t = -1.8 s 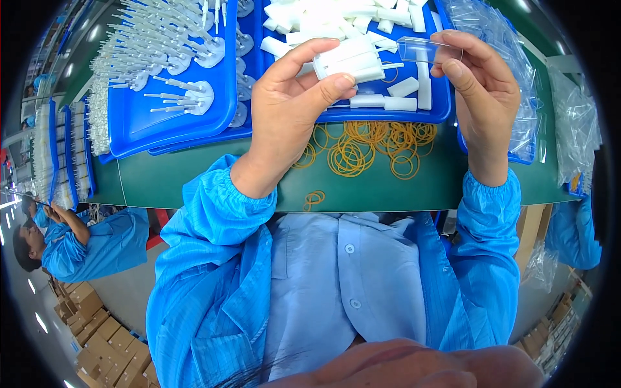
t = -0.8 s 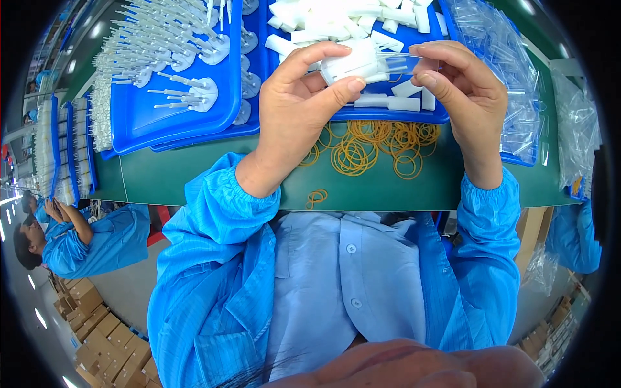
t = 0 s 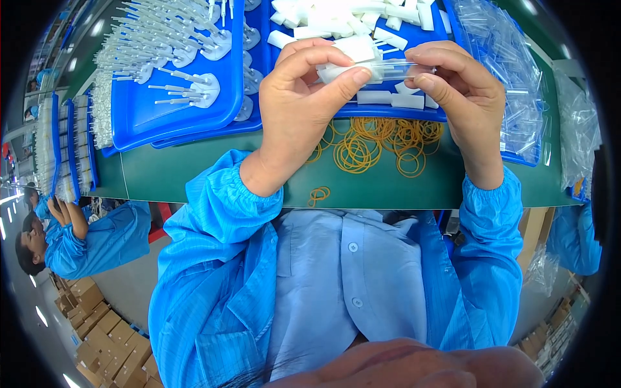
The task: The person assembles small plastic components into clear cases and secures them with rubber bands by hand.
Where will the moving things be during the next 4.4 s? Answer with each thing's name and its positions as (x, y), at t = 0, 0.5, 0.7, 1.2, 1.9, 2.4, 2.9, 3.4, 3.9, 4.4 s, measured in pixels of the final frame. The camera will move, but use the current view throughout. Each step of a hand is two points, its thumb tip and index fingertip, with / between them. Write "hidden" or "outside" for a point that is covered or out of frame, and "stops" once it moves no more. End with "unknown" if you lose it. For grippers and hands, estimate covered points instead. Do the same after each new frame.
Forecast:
white pronged plastic assembly with foam sleeves: (352, 60) (354, 61) (364, 63) (365, 64) (363, 65) (371, 68) (371, 65) (360, 62) stops
clear plastic case: (403, 69) (402, 67) (407, 59) (386, 29) (381, 38) (389, 43) (385, 46) hidden hidden hidden
left hand: (361, 80)/(350, 65) (364, 84)/(357, 65) (369, 84)/(355, 60) (365, 79)/(341, 71) (356, 77)/(348, 74) (359, 77)/(347, 76) (334, 66)/(354, 70) (348, 78)/(351, 69) (349, 78)/(340, 49) (354, 82)/(344, 49)
right hand: (420, 80)/(414, 57) (426, 71)/(418, 47) (431, 59)/(421, 39) (381, 90)/(411, 6) (353, 101)/(440, 29) (354, 101)/(422, 23) (370, 91)/(388, 14) (377, 80)/(378, 38) (484, 41)/(482, 28) (479, 55)/(479, 39)

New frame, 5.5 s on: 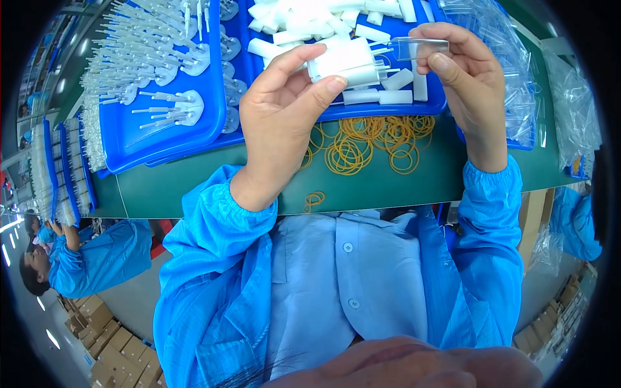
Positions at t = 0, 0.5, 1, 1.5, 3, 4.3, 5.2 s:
white pronged plastic assembly with foam sleeves: (344, 64) (350, 67) (348, 71) (348, 70) (344, 75) (357, 82) (330, 66)
clear plastic case: (421, 49) (408, 59) (405, 66) (403, 72) (383, 80) (365, 48) hidden
left hand: (340, 85)/(325, 46) (346, 91)/(332, 53) (354, 97)/(345, 62) (353, 96)/(343, 67) (356, 93)/(348, 77) (342, 85)/(338, 81) (336, 92)/(312, 68)
right hand: (438, 58)/(424, 27) (424, 65)/(409, 40) (422, 71)/(407, 49) (417, 71)/(402, 51) (411, 79)/(393, 62) (347, 100)/(415, 37) (418, 44)/(430, 5)

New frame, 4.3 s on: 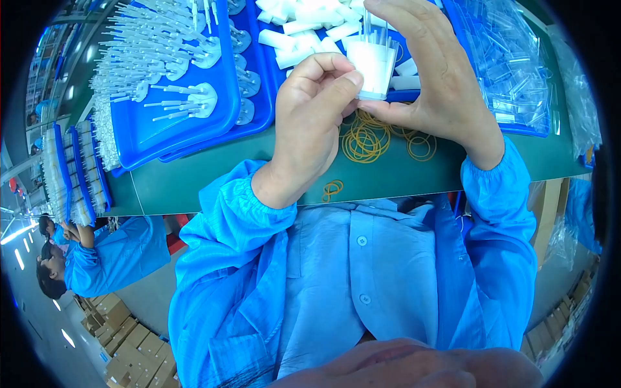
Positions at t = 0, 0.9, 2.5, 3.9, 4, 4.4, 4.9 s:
white pronged plastic assembly with foam sleeves: (370, 66) (342, 52) (344, 43) (359, 51) (363, 52) (357, 50) (351, 49)
clear plastic case: hidden hidden (425, 30) (420, 39) (420, 39) (413, 41) (405, 44)
left hand: (355, 71)/(350, 67) (349, 78)/(323, 55) (350, 68)/(328, 33) (364, 80)/(348, 35) (365, 80)/(349, 35) (361, 79)/(343, 35) (354, 71)/(335, 37)
right hand: (361, 86)/(424, 17) (427, 27)/outside (449, 32)/(425, 14) (451, 36)/(426, 21) (450, 35)/(425, 22) (440, 40)/(415, 25) (428, 44)/(407, 27)

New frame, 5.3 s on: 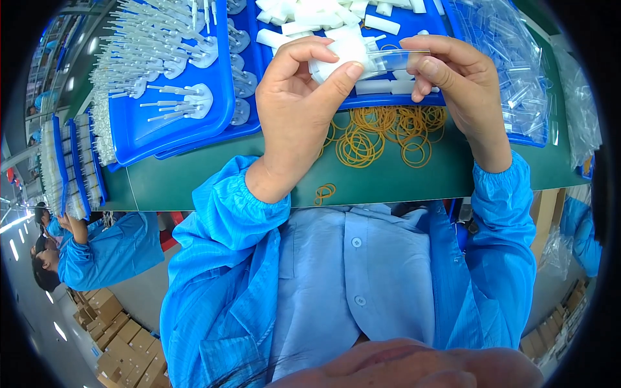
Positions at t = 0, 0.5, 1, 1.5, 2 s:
white pronged plastic assembly with foam sleeves: (343, 55) (343, 56) (343, 57) (350, 62) (366, 67)
left hand: (355, 71)/(337, 51) (363, 80)/(361, 58) (365, 84)/(363, 62) (365, 80)/(364, 57) (368, 82)/(353, 67)
right hand: (422, 63)/(404, 44) (425, 65)/(407, 45) (424, 62)/(405, 45) (419, 61)/(401, 42) (432, 44)/(403, 32)

